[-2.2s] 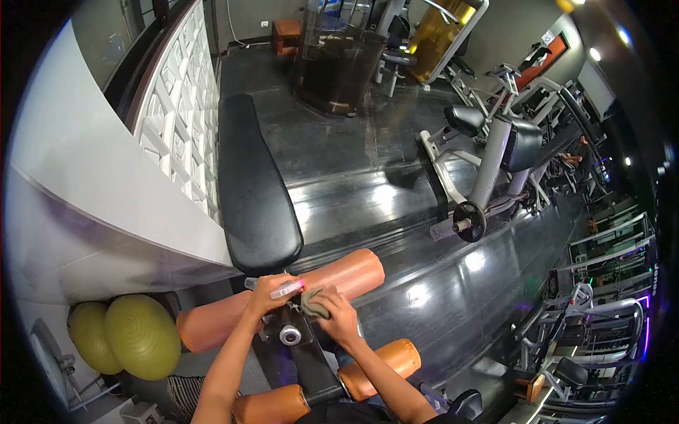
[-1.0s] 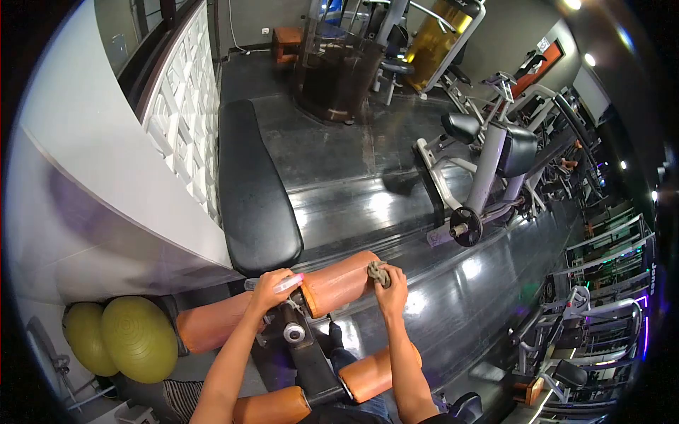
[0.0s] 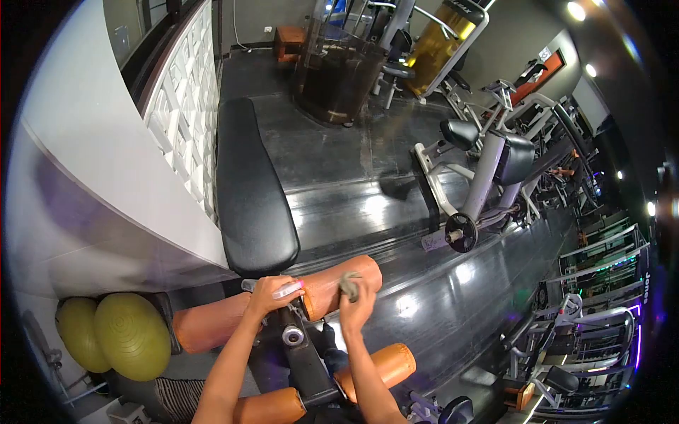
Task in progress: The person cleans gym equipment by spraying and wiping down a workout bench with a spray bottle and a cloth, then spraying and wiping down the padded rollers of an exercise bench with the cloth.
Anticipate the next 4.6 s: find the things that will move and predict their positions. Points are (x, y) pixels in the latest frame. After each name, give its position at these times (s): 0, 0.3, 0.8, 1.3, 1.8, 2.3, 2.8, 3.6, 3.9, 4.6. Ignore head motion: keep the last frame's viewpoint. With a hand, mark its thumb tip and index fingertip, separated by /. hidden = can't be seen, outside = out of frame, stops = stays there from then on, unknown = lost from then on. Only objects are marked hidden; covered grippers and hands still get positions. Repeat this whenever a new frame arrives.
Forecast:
clear spray bottle with pink nozzle: (279, 290) (278, 289) (277, 290) (286, 287) (350, 281) (324, 345) (317, 350) (309, 340) (313, 335) (314, 345)
olive-gray cloth: (349, 285) (304, 313) (333, 301) (323, 300) (368, 278) (340, 297) (328, 305) (354, 294) (365, 283) (374, 279)
left hand: (303, 291)/(297, 282) (302, 289)/(298, 280) (300, 286)/(295, 281) (306, 285)/(306, 277) (373, 280)/(362, 270) (328, 320)/(320, 316) (317, 320)/(307, 313) (310, 319)/(300, 304) (319, 314)/(300, 292) (319, 327)/(306, 308)
right hand: (345, 292)/(353, 279) (314, 321)/(306, 305) (336, 308)/(335, 293) (326, 306)/(327, 292) (368, 285)/(369, 270) (342, 302)/(344, 288) (336, 314)/(328, 305) (360, 302)/(357, 289) (365, 288)/(368, 275) (375, 286)/(379, 272)

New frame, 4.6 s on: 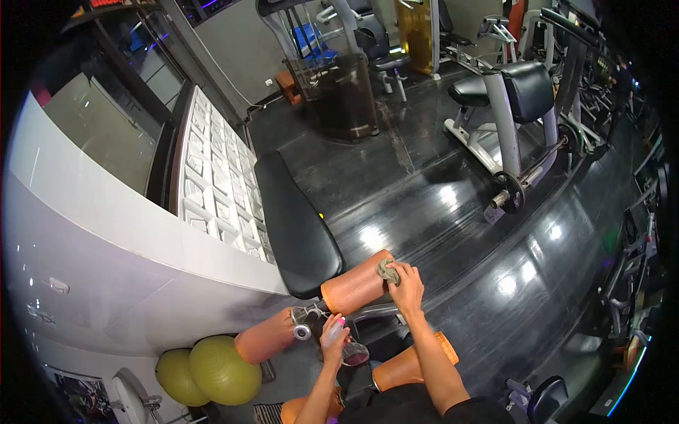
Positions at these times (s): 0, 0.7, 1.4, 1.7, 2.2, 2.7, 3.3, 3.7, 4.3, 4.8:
clear spray bottle with pink nozzle: (347, 344) (341, 337) (345, 339) (349, 342) (342, 339) (342, 334) (342, 336) (339, 327) (341, 319) (347, 345)
olive-gray cloth: (388, 272) (386, 276) (347, 290) (383, 266) (338, 302) (367, 278) (393, 280) (341, 297) (397, 291) (339, 301)
left hand: (348, 327)/(337, 312) (340, 321)/(330, 303) (343, 322)/(330, 306) (349, 325)/(339, 311) (340, 322)/(333, 309) (338, 319)/(331, 303) (341, 320)/(331, 300) (343, 313)/(325, 292) (339, 297)/(329, 282) (348, 326)/(337, 310)
right hand: (392, 279)/(390, 264) (391, 285)/(384, 273) (358, 295)/(346, 283) (388, 273)/(384, 259) (350, 305)/(338, 295) (374, 282)/(368, 269) (402, 289)/(392, 276) (356, 310)/(342, 298) (400, 302)/(398, 286) (348, 313)/(337, 301)

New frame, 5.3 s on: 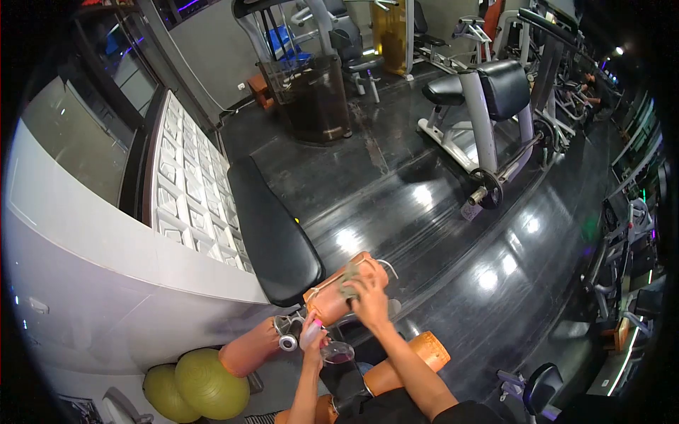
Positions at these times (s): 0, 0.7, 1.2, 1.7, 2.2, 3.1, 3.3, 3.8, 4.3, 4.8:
clear spray bottle with pink nozzle: (328, 346) (328, 336) (336, 354) (330, 345) (328, 337) (342, 339) (353, 335) (358, 299) (363, 297) (364, 297)
olive-gray cloth: (350, 282) (373, 275) (321, 309) (372, 274) (370, 284) (433, 314) (453, 333) (454, 299) (374, 265) (387, 278)
left hand: (325, 329)/(314, 309) (324, 324)/(311, 303) (332, 337)/(325, 322) (328, 329)/(315, 310) (323, 317)/(310, 300) (347, 310)/(341, 299) (363, 299)/(363, 299) (365, 266)/(357, 267) (367, 274)/(362, 279) (366, 279)/(363, 281)
right hand: (355, 296)/(347, 283) (381, 286)/(373, 272) (330, 321)/(316, 310) (376, 288)/(370, 272) (381, 295)/(370, 283) (436, 302)/(435, 292) (461, 318)/(455, 309) (452, 281)/(445, 275) (364, 253)/(362, 252) (382, 278)/(381, 270)

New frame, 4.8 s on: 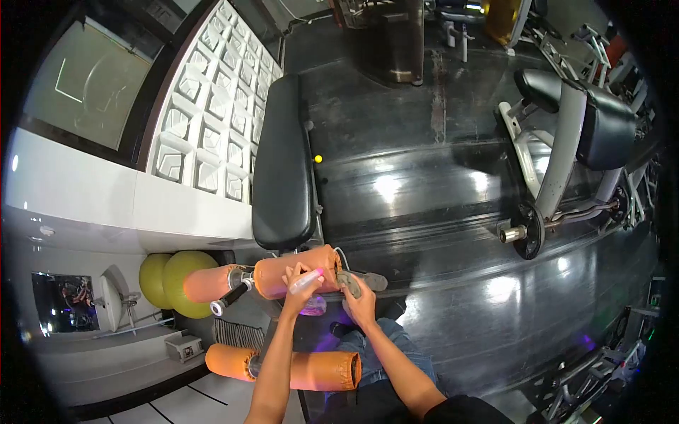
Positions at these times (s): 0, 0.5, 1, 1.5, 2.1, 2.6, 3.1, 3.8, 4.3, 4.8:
clear spray bottle with pink nozzle: (310, 295) (311, 294) (309, 294) (311, 295) (282, 329) (232, 375) (220, 392) (192, 370) (184, 298) (181, 293)
olive-gray cloth: (349, 284) (339, 246) (351, 296) (345, 276) (358, 350) (308, 386) (286, 394) (263, 383) (229, 320) (229, 311)
left hand: (322, 278)/(320, 277) (322, 277)/(317, 282) (321, 276)/(317, 281) (322, 276)/(318, 280) (298, 329)/(295, 327) (245, 376)/(245, 369) (223, 386)/(225, 385) (193, 361)/(196, 362) (190, 289)/(192, 288) (188, 288)/(189, 286)
right hand: (343, 282)/(348, 272) (335, 244)/(339, 234) (344, 287)/(352, 279) (339, 275)/(344, 262) (355, 341)/(359, 327) (317, 378)/(310, 367) (285, 390)/(281, 383) (264, 382)/(263, 366) (234, 311)/(233, 301) (226, 302)/(236, 295)

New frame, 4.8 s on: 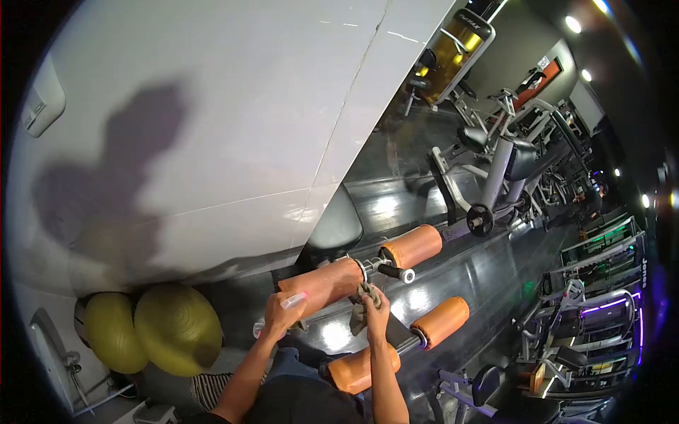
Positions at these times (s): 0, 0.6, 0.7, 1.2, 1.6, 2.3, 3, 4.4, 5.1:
clear spray bottle with pink nozzle: (281, 312) (282, 301) (280, 300) (278, 295) (278, 295) (275, 298) (270, 289) (268, 303) (271, 297)
olive-gray cloth: (363, 304) (302, 288) (305, 289) (316, 286) (349, 275) (350, 278) (350, 279) (331, 276) (295, 287)
left hand: (307, 296)/(299, 297) (295, 293)/(289, 280) (293, 292)/(290, 279) (293, 285)/(288, 281) (292, 280)/(287, 281) (287, 274)/(282, 278) (285, 279)/(277, 276) (275, 272)/(272, 270) (284, 280)/(277, 282)
right hand: (364, 293)/(368, 284) (299, 299)/(296, 282) (305, 300)/(301, 284) (316, 295)/(316, 279) (349, 280)/(352, 265) (348, 284)/(351, 269) (348, 285)/(351, 269) (333, 289)/(332, 270) (300, 302)/(293, 283)

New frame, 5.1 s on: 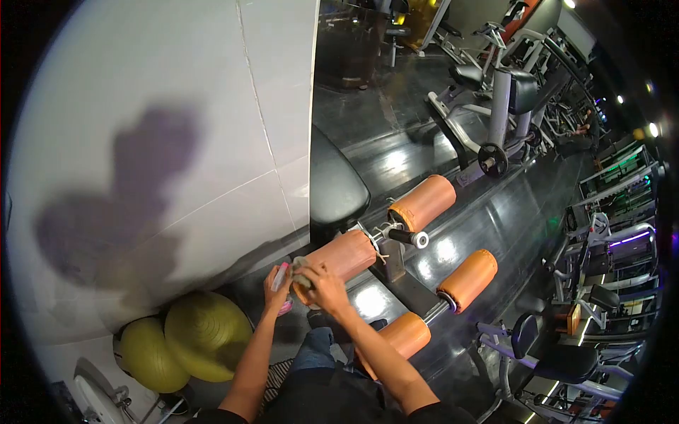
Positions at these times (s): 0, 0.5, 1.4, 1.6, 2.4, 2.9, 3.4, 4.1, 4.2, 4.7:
clear spray bottle with pink nozzle: (282, 288) (284, 296) (285, 297) (283, 295) (285, 306) (288, 312) (292, 318) (284, 307) (285, 307) (292, 310)
olive-gray cloth: (302, 273) (304, 270) (305, 282) (363, 250) (361, 255) (351, 260) (308, 280) (314, 292) (324, 287) (307, 284)
orange padded roller: (336, 264) (336, 266) (330, 268) (322, 275) (325, 277) (328, 275) (328, 275) (332, 273) (331, 275) (334, 269)
left hand: (291, 268)/(286, 271) (291, 264)/(288, 270) (306, 294)/(294, 274) (305, 288)/(292, 278) (293, 266)/(294, 270) (288, 268)/(293, 278) (291, 280)/(298, 280) (299, 278)/(291, 277) (298, 276)/(293, 274) (287, 264)/(287, 266)
right hand: (311, 288)/(299, 270) (313, 285)/(304, 264) (316, 292)/(303, 275) (365, 259)/(361, 241) (364, 262)/(362, 243) (358, 272)/(352, 251) (315, 291)/(307, 273) (318, 299)/(314, 282) (331, 297)/(324, 279) (310, 295)/(305, 278)

